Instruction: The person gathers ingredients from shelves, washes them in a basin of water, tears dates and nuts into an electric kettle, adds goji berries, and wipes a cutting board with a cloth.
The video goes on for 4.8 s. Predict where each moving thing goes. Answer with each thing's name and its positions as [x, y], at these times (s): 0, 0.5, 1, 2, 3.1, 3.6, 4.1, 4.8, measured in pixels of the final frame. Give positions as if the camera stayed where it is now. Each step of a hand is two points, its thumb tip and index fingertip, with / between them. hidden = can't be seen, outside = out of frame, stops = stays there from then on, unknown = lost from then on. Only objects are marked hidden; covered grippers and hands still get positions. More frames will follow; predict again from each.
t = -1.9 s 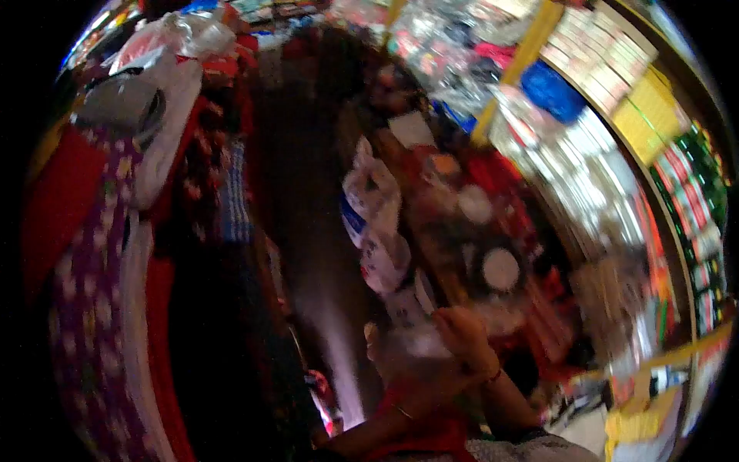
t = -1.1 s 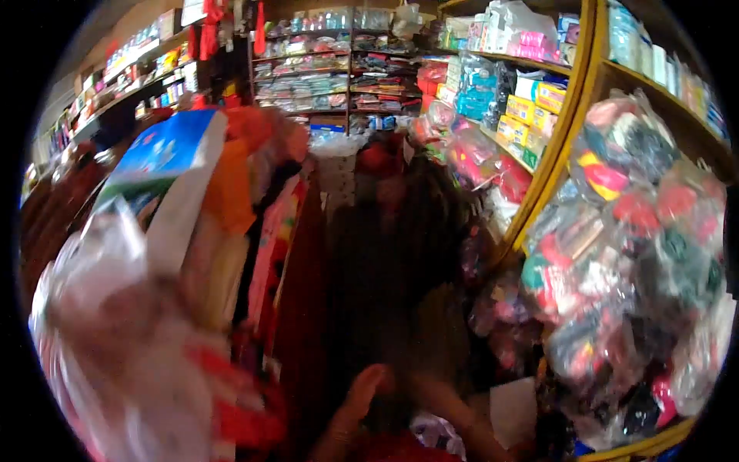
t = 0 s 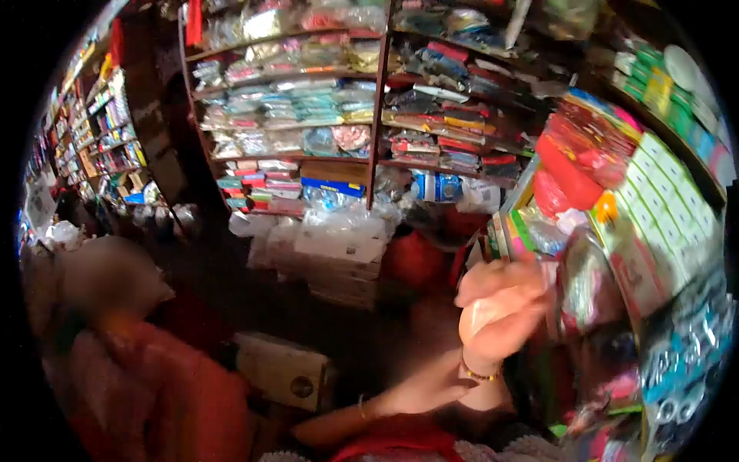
left hand: [463, 384]/[468, 345] [334, 166]/[339, 150] [201, 133]/[202, 124] [112, 146]/[109, 139] [77, 168]/[77, 170] [70, 170]/[71, 170] [78, 151]/[77, 153] [80, 158]/[82, 159]
right hand: [540, 303]/[505, 267] [316, 157]/[315, 164] [200, 78]/[201, 79] [114, 121]/[115, 123] [74, 152]/[76, 154] [68, 155]/[68, 159] [74, 146]/[74, 150] [75, 143]/[75, 145]

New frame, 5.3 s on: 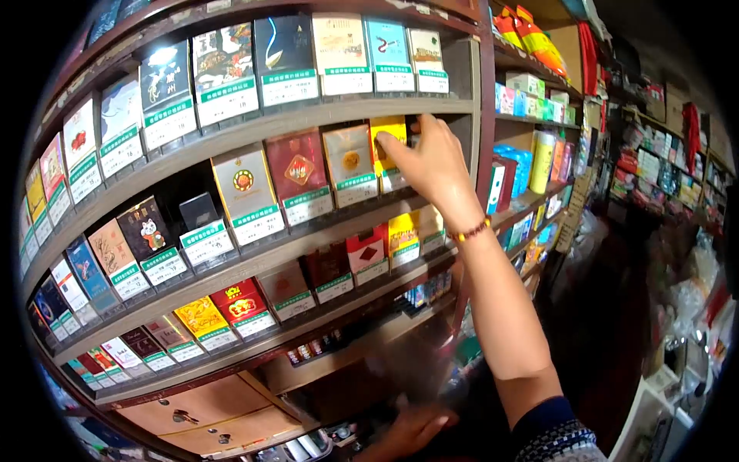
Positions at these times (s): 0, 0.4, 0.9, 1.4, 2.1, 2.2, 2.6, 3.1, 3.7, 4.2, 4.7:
yellow cigarette pack: [389, 143] [390, 145] [430, 147] [692, 382] hidden hidden hidden hidden hidden hidden hidden
left hand: [439, 415]/[449, 417] [391, 375]/[406, 384] [378, 380]/[385, 391] [456, 391]/[452, 409] [611, 395]/[608, 401] [622, 396]/[619, 402] [660, 410]/[680, 392] [650, 336]/[663, 331] [650, 266]/[654, 256] [639, 225]/[642, 223] [643, 214]/[646, 212]
right hand: [383, 136]/[416, 130] [371, 133]/[393, 126] [441, 150]/[463, 134] unknown

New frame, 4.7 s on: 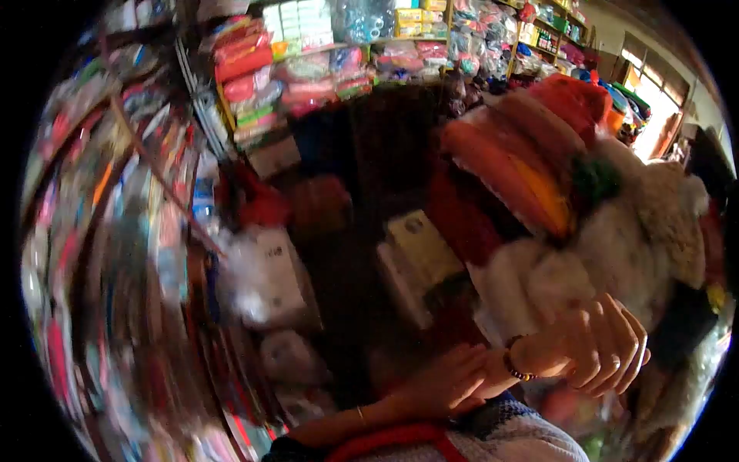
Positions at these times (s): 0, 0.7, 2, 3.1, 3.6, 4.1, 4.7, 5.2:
left hand: [485, 404]/[489, 371] [413, 105]/[421, 97] [527, 94]/[528, 95] [586, 103]/[587, 103] [600, 117]/[599, 119] [629, 144]/[630, 144] [657, 174]/[656, 176] [687, 214]/[688, 217]
right hand: [642, 353]/[604, 399] [438, 50]/[425, 57] [546, 91]/[545, 92] [589, 103]/[590, 104] [610, 116]/[611, 118] [626, 134]/[626, 137] [665, 176]/[665, 179] [689, 217]/[689, 220]

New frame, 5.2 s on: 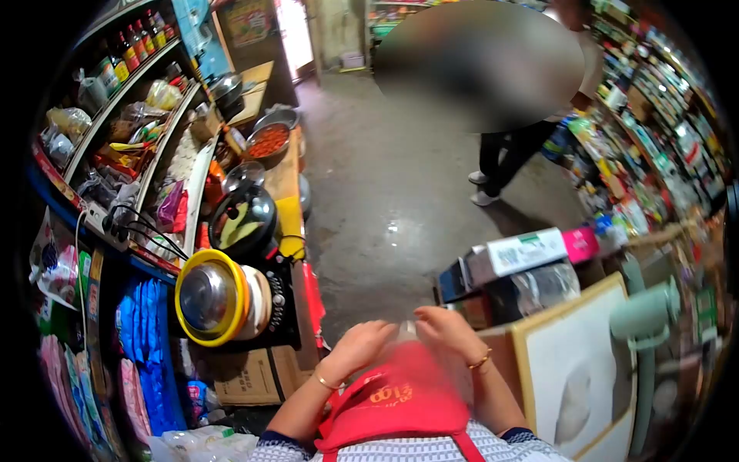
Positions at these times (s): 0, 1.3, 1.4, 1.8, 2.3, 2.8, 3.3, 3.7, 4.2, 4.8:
clear plastic bag of dried dates: hidden [117, 131] [117, 131] [106, 160] [95, 170] [97, 174] [94, 180] stops
left hand: [391, 344]/[391, 330] [98, 132]/[89, 133] [97, 143]/[91, 146] [90, 180]/[79, 177] [106, 185]/[104, 184] [112, 180]/[112, 181] [110, 176]/[109, 177] [111, 179]/[110, 180] stops
right hand: [417, 325]/[417, 313] [138, 110]/[131, 114] [135, 119]/[130, 123] [106, 145]/[100, 149] [90, 165]/[83, 168] [92, 174]/[89, 178] [78, 193]/[76, 199] [82, 187]/[81, 195] stops

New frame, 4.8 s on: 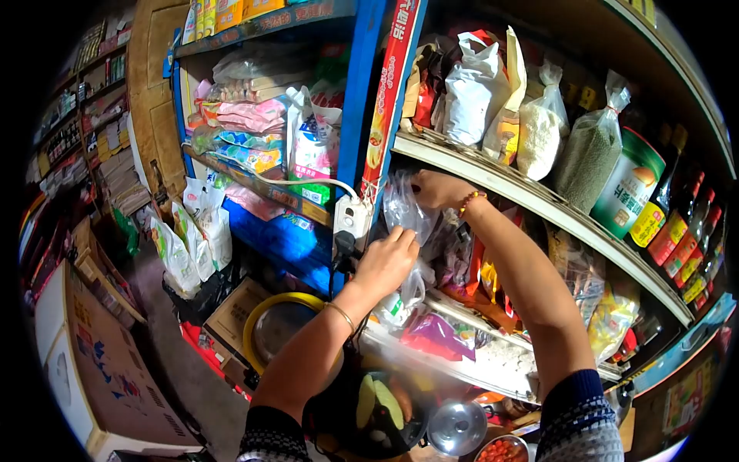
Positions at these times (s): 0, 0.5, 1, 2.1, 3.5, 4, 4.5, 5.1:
clear plastic bag of dried dates: [405, 211] [405, 211] [405, 207] [488, 266] hidden hidden hidden hidden
handful of dried dates: hidden hidden hidden [459, 291] outside hidden hidden hidden
left hand: [408, 256]/[409, 250] [407, 254]/[409, 248] [418, 245]/[416, 244] [410, 198]/[409, 189] outside outside outside outside
right hand: [417, 197]/[414, 190] [410, 191]/[402, 184] [416, 163]/[411, 146] [454, 313]/[456, 296] outside outside outside outside

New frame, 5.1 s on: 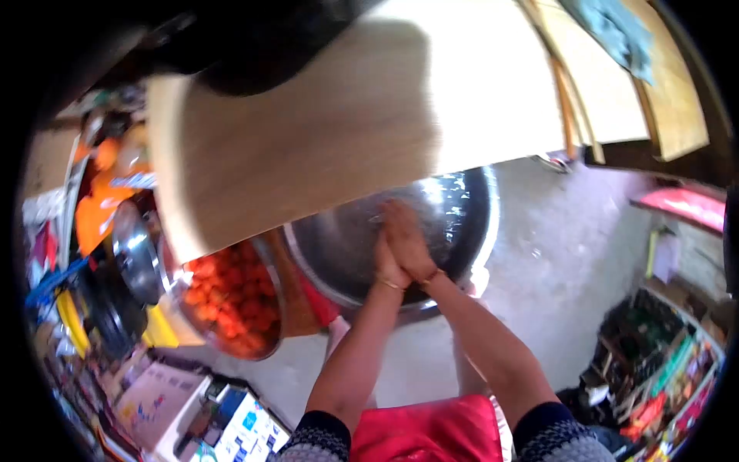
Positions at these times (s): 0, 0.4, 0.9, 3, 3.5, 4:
left hand: [386, 223]/[399, 210] [382, 235]/[399, 220] [371, 233]/[390, 219] [396, 239]/[411, 226] [393, 228]/[404, 215] [405, 262]/[413, 245]
right hand: [391, 231]/[389, 210] [377, 245]/[378, 220] [383, 241]/[379, 224] [390, 235]/[395, 210] [401, 219]/[396, 209] [391, 245]/[393, 215]

